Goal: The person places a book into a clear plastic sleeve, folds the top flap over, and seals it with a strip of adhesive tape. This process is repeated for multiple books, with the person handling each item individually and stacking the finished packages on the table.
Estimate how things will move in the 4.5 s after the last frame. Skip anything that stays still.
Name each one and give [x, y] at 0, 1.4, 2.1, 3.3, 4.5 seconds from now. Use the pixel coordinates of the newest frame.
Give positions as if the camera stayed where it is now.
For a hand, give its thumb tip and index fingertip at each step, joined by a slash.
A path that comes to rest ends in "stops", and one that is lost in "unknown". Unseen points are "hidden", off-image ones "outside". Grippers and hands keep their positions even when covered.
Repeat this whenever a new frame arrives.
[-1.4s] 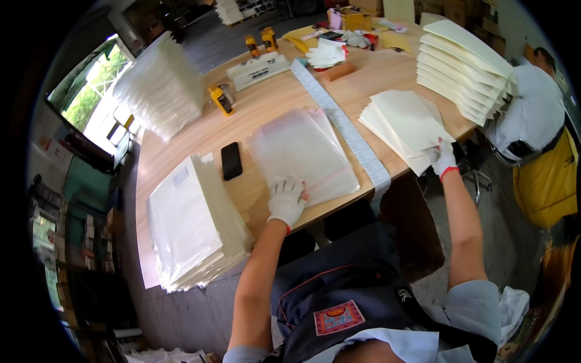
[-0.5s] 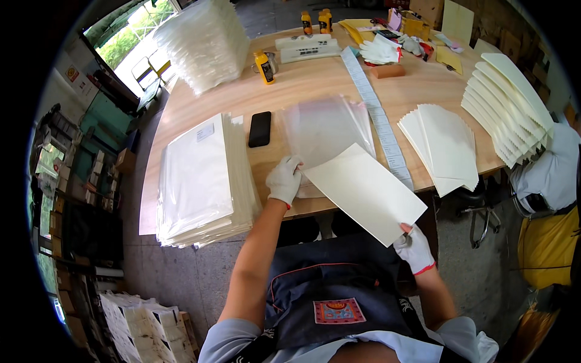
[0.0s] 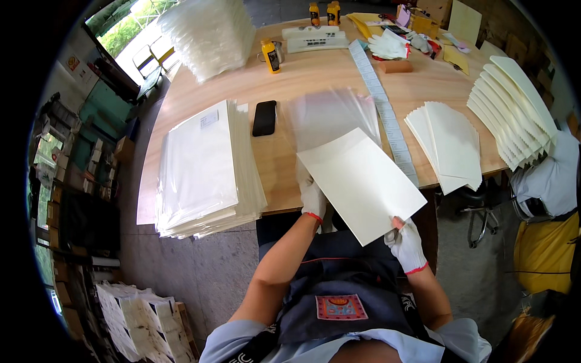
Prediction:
thin cream booklet: [361, 184] [335, 161] [332, 163] [325, 165] [329, 202]
clear plastic sleeve: [333, 138] [334, 163] [332, 163] [323, 165] [327, 202]
long strip of labels: [385, 111] [385, 111] [385, 111] [393, 137] [386, 111]
small printed label: hidden hidden hidden [394, 217] [339, 161]
left hand: [323, 173]/[323, 167] [305, 220]/[308, 223] [310, 214]/[307, 212] [386, 212]/[382, 209] [306, 251]/[307, 245]
right hand: [397, 217]/[393, 215] [383, 197]/[381, 199] [376, 199]/[382, 194] [405, 218]/[411, 217] [346, 159]/[349, 154]

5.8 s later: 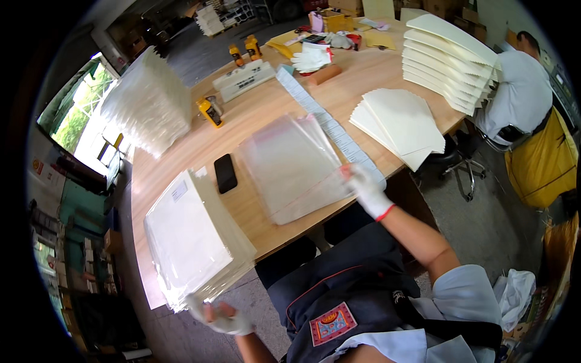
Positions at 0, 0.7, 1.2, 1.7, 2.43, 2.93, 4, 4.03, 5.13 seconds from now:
thin cream booklet: [407, 120] [404, 117] [358, 202] [344, 193] [343, 184] [345, 189] [300, 182] [300, 182] [300, 188]
clear plastic sleeve: [292, 169] [292, 169] [282, 166] [284, 167] [285, 163] [285, 164] [300, 184] [300, 184] [300, 190]
left hand: [221, 303]/[205, 303] [298, 206]/[295, 196] [280, 207]/[285, 195] [273, 208]/[271, 198] [279, 193]/[277, 189] [282, 193]/[281, 184] [302, 241]/[306, 241] [301, 242]/[305, 242] [297, 254]/[292, 250]
right hand: [345, 175]/[341, 171] [425, 134]/[424, 136] [409, 194]/[401, 196] [386, 212]/[384, 210] [394, 206]/[388, 206] [389, 210]/[382, 208] [336, 227]/[330, 230] [333, 231]/[327, 232] [388, 218]/[389, 207]

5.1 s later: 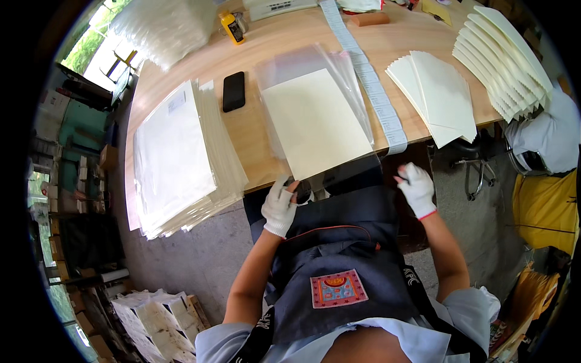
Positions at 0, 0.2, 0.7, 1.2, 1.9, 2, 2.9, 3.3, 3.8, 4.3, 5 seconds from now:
long strip of labels: [369, 77] [369, 77] [369, 77] [369, 77] [359, 60] [363, 63] [375, 83] [375, 83] [375, 83] [375, 83] [360, 94]
red tape roll: hidden hidden hidden hidden [349, 10] [349, 10] [349, 10] [352, 15] [339, 22] stops
left hand: [294, 194]/[290, 188] [297, 185]/[293, 183] [287, 177]/[281, 176] [310, 183]/[305, 171] [370, 101]/[368, 85] [372, 101]/[371, 86] [377, 102]/[377, 97] [379, 104]/[380, 97] [375, 102]/[377, 97] [363, 81]/[364, 72] [379, 181]/[381, 179]
right hand: [398, 186]/[403, 175] [369, 161]/[373, 153] [343, 164]/[339, 150] [408, 159]/[407, 159] [352, 43]/[353, 36] [345, 31]/[347, 25] [363, 22]/[368, 16] [353, 19]/[362, 12] [350, 23]/[356, 8] [446, 148]/[443, 154] [404, 177]/[403, 178]

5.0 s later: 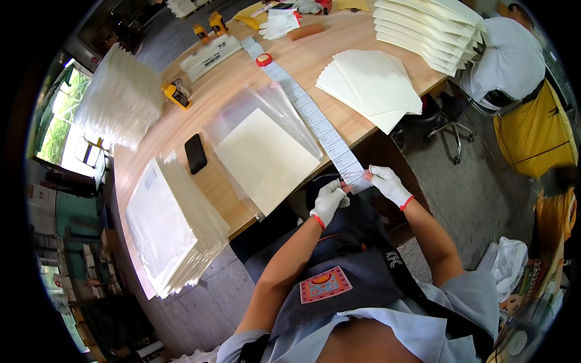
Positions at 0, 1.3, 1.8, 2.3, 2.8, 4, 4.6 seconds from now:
thin cream booklet: [266, 160] [266, 160] [266, 160] [266, 160] [266, 160] [281, 196] [275, 192]
clear plastic sleeve: [264, 161] [264, 161] [264, 161] [264, 161] [264, 161] [280, 197] [274, 193]
long strip of labels: [309, 113] [309, 111] [307, 114] [307, 113] [311, 114] [302, 94] [302, 94]
small printed label: hidden hidden hidden hidden [354, 183] [277, 155] [266, 156]
left hand: [344, 187]/[346, 184] [346, 181]/[347, 185] [345, 183]/[345, 187] [343, 182]/[342, 188] [341, 177]/[343, 179] [284, 252]/[288, 248] [259, 240]/[259, 229]
right hand: [368, 174]/[368, 176] [377, 154]/[376, 153] [368, 160]/[365, 159] [380, 159]/[378, 155] [367, 184]/[369, 178] [275, 149]/[278, 149] [316, 201]/[318, 199]

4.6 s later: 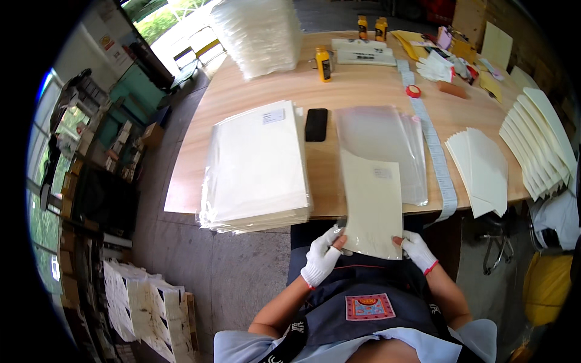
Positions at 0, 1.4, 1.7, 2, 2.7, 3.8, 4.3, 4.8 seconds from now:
thin cream booklet: [372, 206] [252, 159] stops
thin cream booklet: [487, 170] [488, 171] [487, 165] [492, 162] [409, 204] [389, 175] [387, 173] [381, 177]
clear plastic sleeve: [370, 206] [252, 159] stops
clear plastic sleeve: [377, 145] [377, 145] [377, 145] [379, 154] [377, 150] [385, 176] [384, 175] [378, 179]
small printed label: [382, 172] [267, 112] stops
left hand: [342, 238]/[343, 229] [348, 217]/[354, 207] [366, 192]/[373, 179] [360, 185]/[364, 174] [341, 175]/[349, 170] [375, 230]/[378, 231] [352, 227]/[356, 229] [344, 230]/[347, 233]
right hand: [395, 235]/[395, 234] [476, 194]/[470, 193] [495, 191]/[493, 190] [500, 201]/[500, 199] [441, 239]/[436, 231] [413, 219]/[407, 212] [368, 231]/[369, 227] [456, 225]/[451, 228]

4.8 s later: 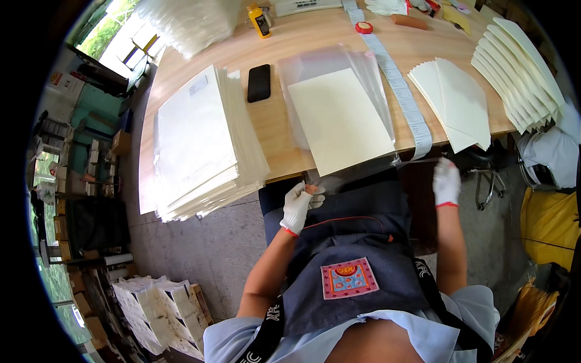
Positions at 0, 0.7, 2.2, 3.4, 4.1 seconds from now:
thin cream booklet: [340, 121] [333, 125] [330, 128] [327, 157] [190, 124]
clear plastic sleeve: [339, 123] [331, 126] [328, 128] [325, 157] [190, 124]
small printed label: hidden hidden [421, 179] [332, 120] [204, 88]
left hand: [312, 185]/[316, 188] [310, 175]/[305, 180] [393, 178]/[395, 180] [303, 201]/[304, 191] [167, 209]/[147, 204]
right hand: [438, 163]/[433, 168] [381, 152]/[387, 149] [425, 184]/[429, 181] [363, 181]/[370, 189] [263, 139]/[267, 141]

